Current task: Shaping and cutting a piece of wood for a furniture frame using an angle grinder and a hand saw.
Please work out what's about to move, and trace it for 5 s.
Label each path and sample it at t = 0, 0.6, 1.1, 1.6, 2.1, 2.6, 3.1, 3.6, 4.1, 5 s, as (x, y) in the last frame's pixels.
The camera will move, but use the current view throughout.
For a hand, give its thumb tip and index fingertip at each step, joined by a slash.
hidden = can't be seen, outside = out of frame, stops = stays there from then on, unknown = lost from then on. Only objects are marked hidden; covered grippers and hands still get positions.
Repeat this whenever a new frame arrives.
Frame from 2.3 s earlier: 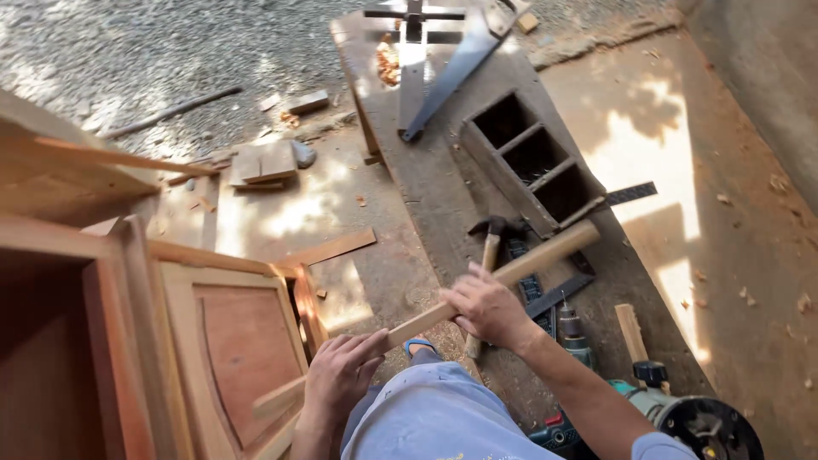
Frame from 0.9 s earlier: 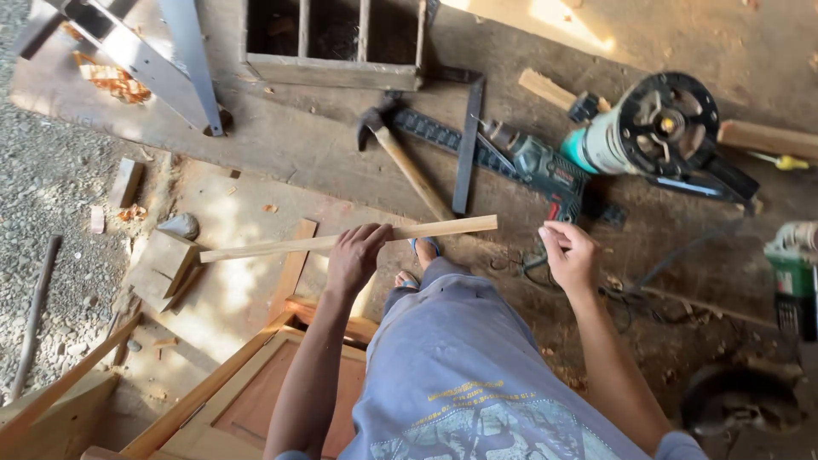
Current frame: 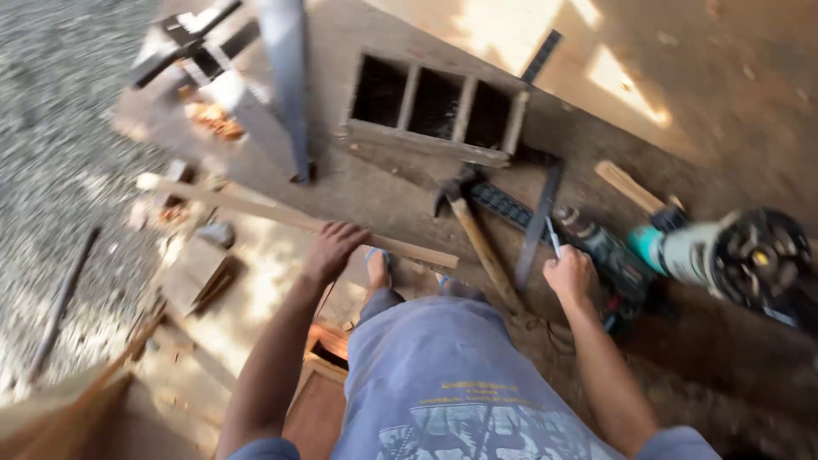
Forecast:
long thin wooden strip: (299, 221) (309, 202) (293, 203) (266, 184) (265, 180) (248, 180) stops
metal try square: (542, 215) (531, 217) (540, 227) (445, 222) (392, 229) (386, 230) stops
ballpoint pen: (553, 238) (527, 246) (557, 250) (463, 282) (413, 273) (411, 266) (409, 263) (408, 271) (440, 240) (409, 216)
left hand: (353, 245)/(368, 231) (334, 219)/(349, 204) (335, 218)/(351, 203) (312, 208)/(327, 190) (380, 232)/(388, 183) (355, 221)/(372, 203) (361, 227)/(381, 215) stops
right hand: (554, 255)/(561, 250) (517, 248)/(525, 251) (528, 267)/(531, 253) (464, 285)/(477, 282) (415, 282)/(432, 275) (406, 283)/(425, 275) (403, 285)/(424, 278) (403, 288)/(421, 277) (430, 245)/(425, 251) (401, 218)/(399, 216)

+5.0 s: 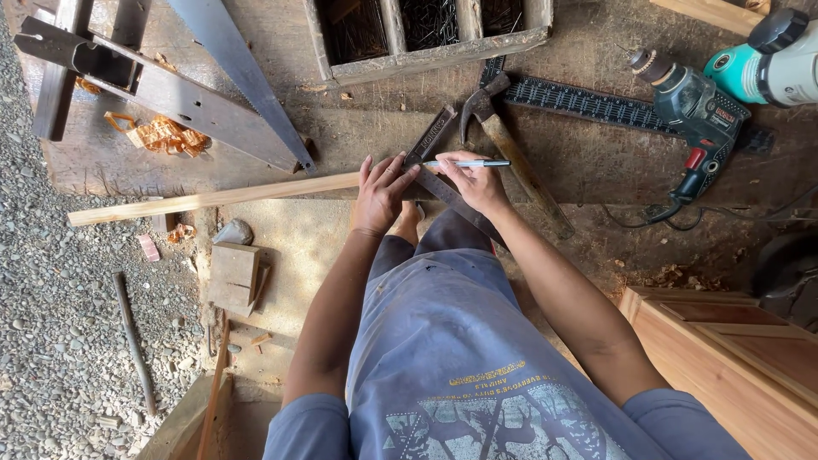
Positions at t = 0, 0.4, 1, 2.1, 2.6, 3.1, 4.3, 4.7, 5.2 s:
long thin wooden strip: (253, 193) (254, 194) (252, 194) (245, 191) (269, 197) (304, 89) (365, 29) (349, 34) (338, 34)
metal try square: (441, 190) (440, 190) (440, 187) (431, 177) (529, 137) (642, 114) (560, 66) (557, 69) (554, 37)
ballpoint pen: (467, 164) (467, 164) (469, 164) (444, 173) (533, 177) (690, 98) (654, 25) (602, 6) (564, 76)
left hand: (405, 188)/(417, 166) (405, 188)/(418, 166) (404, 188)/(418, 168) (403, 185)/(417, 164) (391, 185)/(392, 162) (471, 40)/outside outside outside outside
right hand: (444, 163)/(438, 159) (444, 164)/(438, 160) (459, 174)/(464, 184) (446, 190)/(459, 182) (524, 184)/(521, 189) (656, 99)/(629, 89) (640, 8)/(626, 11) outside (553, 66)/(544, 77)

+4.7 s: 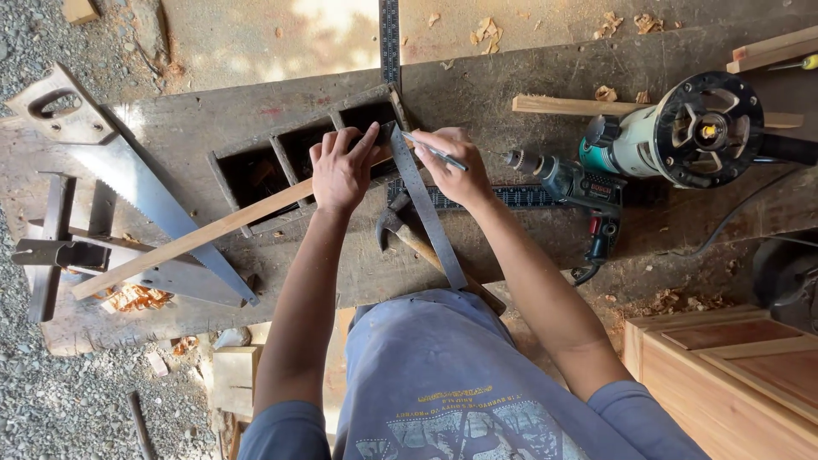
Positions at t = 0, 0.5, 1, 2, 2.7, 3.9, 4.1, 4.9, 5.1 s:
long thin wooden strip: (243, 217) (233, 221) (222, 212) (233, 161) (260, 129) (253, 131) (251, 140) (157, 257) (92, 345)
metal try square: (421, 198) (401, 179) (469, 120) (405, 126) (405, 105) (407, 106) (413, 133) (467, 189) (462, 199)
ballpoint pen: (437, 152) (430, 196) (494, 153) (487, 171) (456, 138) (474, 169) (428, 188) (474, 197) (470, 211)
left hand: (377, 149)/(375, 123) (376, 159)/(361, 129) (368, 156)/(354, 150) (380, 133)/(370, 105) (380, 127)/(371, 100) (381, 126)/(370, 100) (384, 133)/(361, 107) (281, 241)/(276, 206) (215, 318)/(197, 295)
right hand: (422, 148)/(419, 137) (425, 190)/(426, 195) (490, 137)/(485, 151) (475, 164)/(464, 178) (442, 130)/(442, 120) (450, 156)/(448, 160) (427, 185)/(431, 190) (468, 201)/(485, 194) (465, 209)/(489, 197)

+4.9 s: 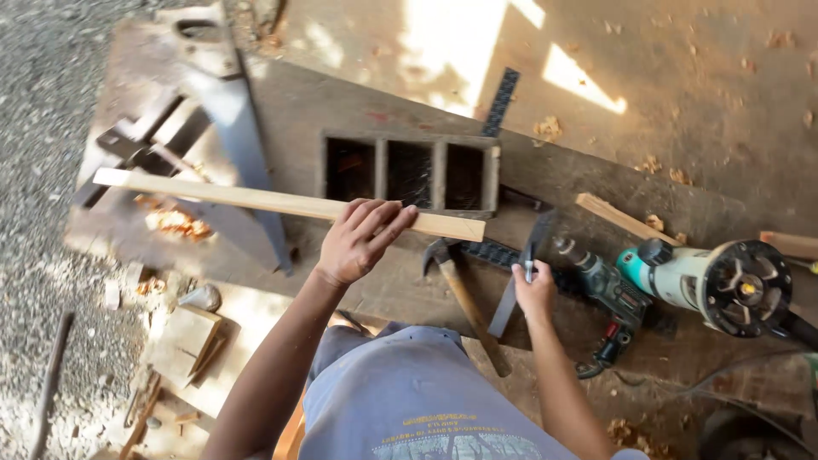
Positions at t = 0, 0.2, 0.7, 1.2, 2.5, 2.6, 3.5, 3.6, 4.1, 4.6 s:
long thin wooden strip: (289, 203) (193, 256) outside outside outside outside outside outside (180, 51) (205, 72)
metal try square: (527, 256) (526, 258) (517, 273) stops
ballpoint pen: (529, 264) (532, 268) (538, 289) stops
hand saw with wooden handle: (235, 121) (235, 121) (235, 121) (235, 121) (235, 121) (235, 121) (143, 28) outside outside outside
left hand: (391, 234)/(413, 204) (307, 277)/(316, 251) (66, 351)/(47, 334) outside outside outside outside outside outside outside/(174, 1)
right hand: (515, 266)/(529, 266) (510, 271)/(534, 269) (326, 271)/(335, 261) (9, 304)/(24, 250) outside outside outside outside outside outside

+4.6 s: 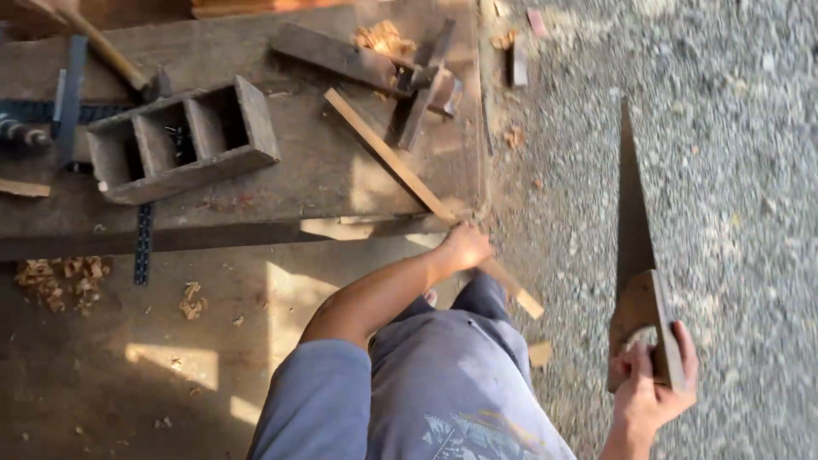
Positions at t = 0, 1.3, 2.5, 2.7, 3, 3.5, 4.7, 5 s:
long thin wooden strip: (432, 203) (435, 184) (420, 160) (422, 163) (446, 182) (439, 171) stops
hand saw with wooden handle: (636, 256) (606, 439) (584, 360) (582, 347) (561, 328) (574, 319) (537, 310) (537, 316)
left hand: (478, 258)/(478, 257) (480, 233)/(485, 233) (513, 236)/(508, 238) (502, 241)/(509, 229) (504, 230)/(500, 212) (491, 235)/(500, 219) (486, 216)/(479, 201) (486, 213)/(478, 200)
right hand: (642, 346)/(675, 328) outside (583, 458)/(614, 443) (578, 446)/(606, 428) (563, 422)/(586, 401) (573, 410)/(599, 394) (539, 395)/(561, 370) (538, 405)/(561, 379)

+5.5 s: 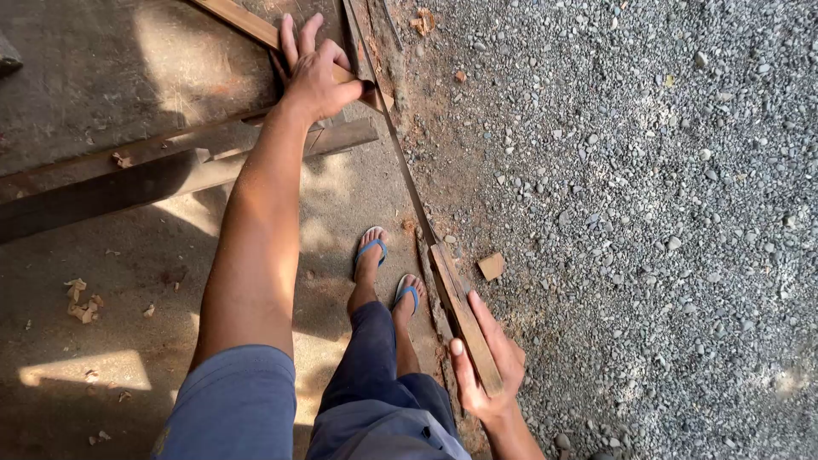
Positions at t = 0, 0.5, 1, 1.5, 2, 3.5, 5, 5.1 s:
long thin wooden strip: (275, 37) (275, 37) (279, 41) (277, 39) (277, 40) (296, 50) (286, 41) (288, 42)
hand saw with wooden handle: (421, 211) (414, 194) (422, 222) (414, 193) (401, 158) (412, 203) (432, 252) (436, 268)
left hand: (356, 91)/(342, 73) (356, 91)/(340, 72) (357, 91)/(341, 73) (360, 90)/(342, 73) (360, 91)/(341, 74) (361, 92)/(341, 73) (347, 62)/(285, 29) (348, 63)/(287, 30)
right hand: (454, 333)/(478, 290) (445, 318)/(470, 275) (464, 357)/(486, 314) (446, 320)/(471, 278) (434, 283)/(456, 241) (458, 325)/(481, 283) (468, 401)/(492, 352) (478, 425)/(501, 377)

